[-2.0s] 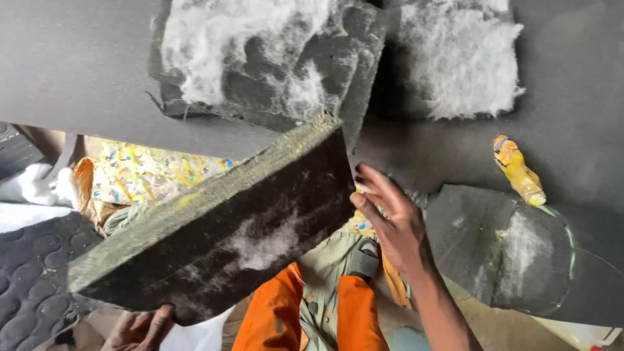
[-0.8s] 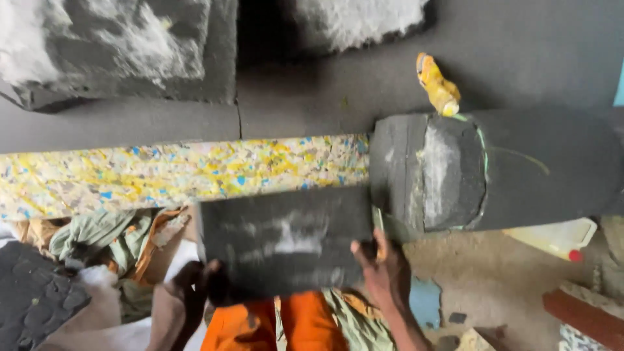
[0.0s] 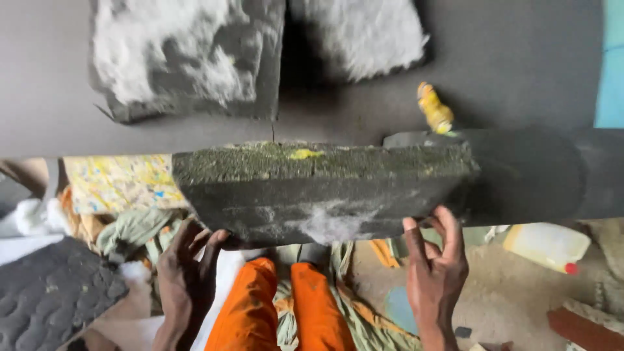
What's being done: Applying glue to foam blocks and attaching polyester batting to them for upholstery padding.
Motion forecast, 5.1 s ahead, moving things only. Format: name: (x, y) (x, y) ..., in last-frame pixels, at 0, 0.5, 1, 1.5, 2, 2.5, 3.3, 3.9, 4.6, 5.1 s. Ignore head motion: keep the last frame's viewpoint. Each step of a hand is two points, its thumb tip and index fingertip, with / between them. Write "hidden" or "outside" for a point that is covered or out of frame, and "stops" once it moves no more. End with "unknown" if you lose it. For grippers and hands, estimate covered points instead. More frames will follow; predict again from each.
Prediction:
dark gray rectangular foam block: (325, 195) (353, 226) (274, 179) (277, 267) (294, 270) (277, 287) (303, 249) (276, 243) (291, 260) (286, 265)
left hand: (223, 236)/(210, 246) (98, 320)/(76, 275) (17, 284)/(8, 223) (114, 311)/(110, 332) (155, 285)/(140, 315) (132, 297)/(131, 317) (102, 329)/(106, 266) (105, 298)/(115, 291) (152, 279)/(143, 259) (151, 291)/(148, 278)
right hand: (410, 229)/(433, 212) (585, 309)/(608, 264) (535, 254)/(559, 190) (431, 307)/(452, 262) (427, 315)/(450, 281) (443, 325)/(439, 302) (501, 331)/(540, 276) (472, 301)/(487, 269) (460, 316)/(462, 290) (446, 301)/(447, 270)

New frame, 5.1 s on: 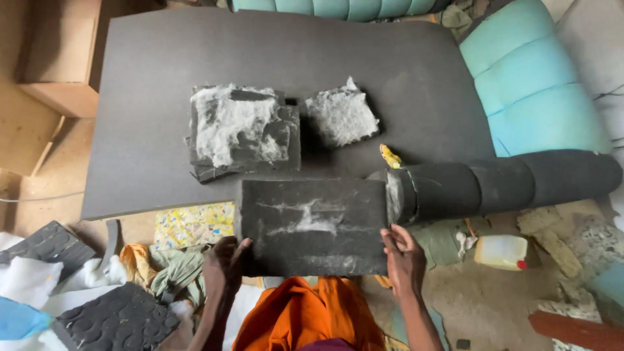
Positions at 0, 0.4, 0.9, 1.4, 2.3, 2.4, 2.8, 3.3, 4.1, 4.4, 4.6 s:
dark gray rectangular foam block: (312, 227) (304, 212) (318, 200) (325, 176) (327, 188) (329, 187) (324, 191) (316, 224) (317, 225) (327, 205) (316, 222)
left hand: (247, 242)/(239, 243) (228, 241)/(228, 243) (234, 232)/(233, 232) (234, 210)/(229, 189) (246, 223)/(244, 206) (245, 223)/(242, 202) (245, 217)/(241, 203) (250, 243)/(245, 236) (253, 229)/(248, 236) (256, 235)/(250, 214) (254, 227)/(246, 230)
right hand: (386, 234)/(390, 228) (383, 226)/(391, 218) (392, 217)/(409, 213) (410, 204)/(433, 196) (398, 214)/(415, 202) (405, 215)/(419, 206) (398, 218)/(410, 208) (377, 233)/(394, 231) (378, 231)/(388, 234) (392, 225)/(406, 219) (379, 233)/(388, 235)

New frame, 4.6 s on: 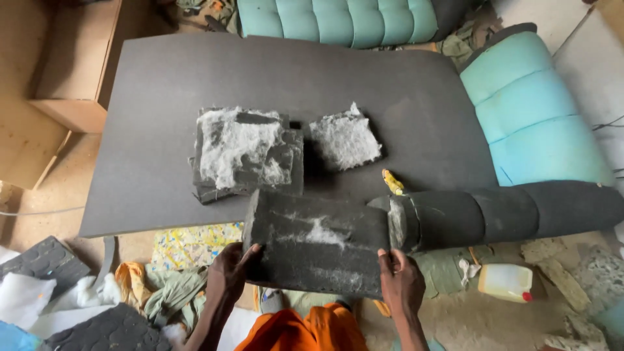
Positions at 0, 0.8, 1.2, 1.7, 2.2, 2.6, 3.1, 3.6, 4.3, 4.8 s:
dark gray rectangular foam block: (318, 243) (324, 227) (320, 233) (317, 230) (318, 226) (311, 236) (299, 240) (305, 224) (316, 250) (325, 273)
left hand: (257, 248)/(248, 250) (247, 260)/(249, 239) (249, 264)/(249, 246) (248, 261)/(249, 245) (249, 250)/(246, 240) (239, 244)/(238, 245) (230, 246)/(226, 247) (242, 243)/(238, 235) (251, 269)/(247, 257) (273, 294)/(264, 292)
right hand: (382, 254)/(390, 256) (405, 245)/(407, 240) (397, 246)/(404, 242) (394, 240)/(399, 237) (399, 237)/(399, 235) (387, 234)/(391, 242) (377, 234)/(379, 244) (385, 230)/(386, 228) (383, 269)/(385, 269) (374, 279)/(382, 282)

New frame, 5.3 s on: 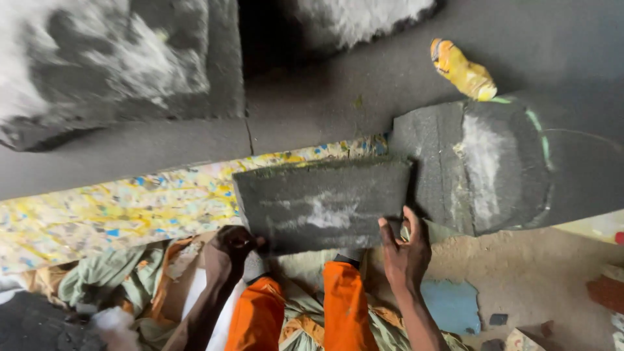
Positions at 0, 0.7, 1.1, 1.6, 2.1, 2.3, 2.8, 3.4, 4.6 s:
dark gray rectangular foam block: (322, 205) (326, 194) (325, 193) (323, 192) (321, 188) (323, 183) (331, 181) (322, 188) (330, 189)
left hand: (260, 241)/(249, 250) (270, 221)/(267, 227) (270, 215)/(276, 223) (286, 213)/(283, 218) (335, 218)/(322, 228) (341, 192)/(347, 193) (361, 188)/(356, 182) (365, 179)/(355, 197) (332, 207)/(341, 185)
right hand: (382, 224)/(404, 210) (360, 217)/(397, 199) (333, 213)/(385, 201) (339, 213)/(378, 192) (345, 215)/(380, 190) (350, 215)/(383, 189) (361, 192)/(379, 173) (350, 193)/(363, 183) (357, 206)/(391, 189)

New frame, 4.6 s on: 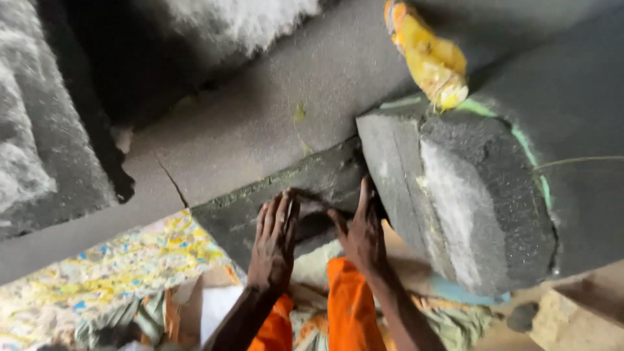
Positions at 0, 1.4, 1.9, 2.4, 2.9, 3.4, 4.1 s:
dark gray rectangular foam block: (288, 205) (280, 204) (281, 207) (278, 214) (271, 212) (270, 210) (268, 208)
left hand: (293, 232)/(299, 199) (288, 227)/(289, 194) (292, 230)/(277, 189) (277, 258)/(260, 224) (240, 249)/(219, 227) (233, 246)/(214, 220) (208, 178)/(195, 185)
right hand: (329, 214)/(368, 182) (294, 218)/(303, 181) (287, 201)/(300, 169) (280, 213)/(300, 180) (232, 238)/(224, 216) (232, 234)/(225, 207) (228, 234)/(226, 207)

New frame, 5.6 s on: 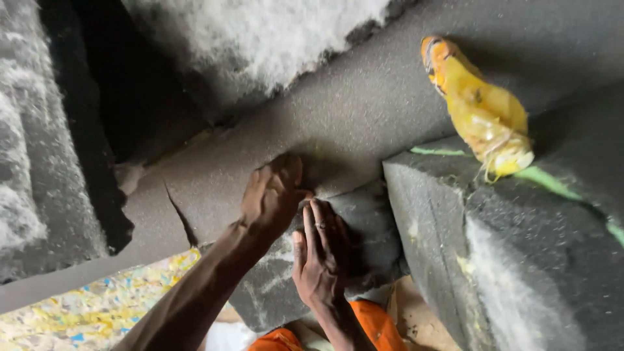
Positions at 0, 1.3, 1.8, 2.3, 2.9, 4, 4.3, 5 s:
dark gray rectangular foam block: (307, 253) (308, 247) (306, 249) (306, 255) (266, 259) (266, 268) (264, 260) (291, 254)
left hand: (308, 179)/(292, 187) (359, 200)/(306, 160) (349, 198)/(307, 158) (352, 201)/(303, 153) (204, 296)/(202, 322) (199, 254)/(198, 265) (203, 270)/(192, 297) (272, 189)/(225, 156)
right hand: (294, 234)/(304, 205) (356, 221)/(373, 194) (360, 256)/(381, 222) (363, 266)/(380, 234) (219, 287)/(241, 303) (215, 258)/(242, 280) (240, 275)/(259, 303) (278, 222)/(295, 254)

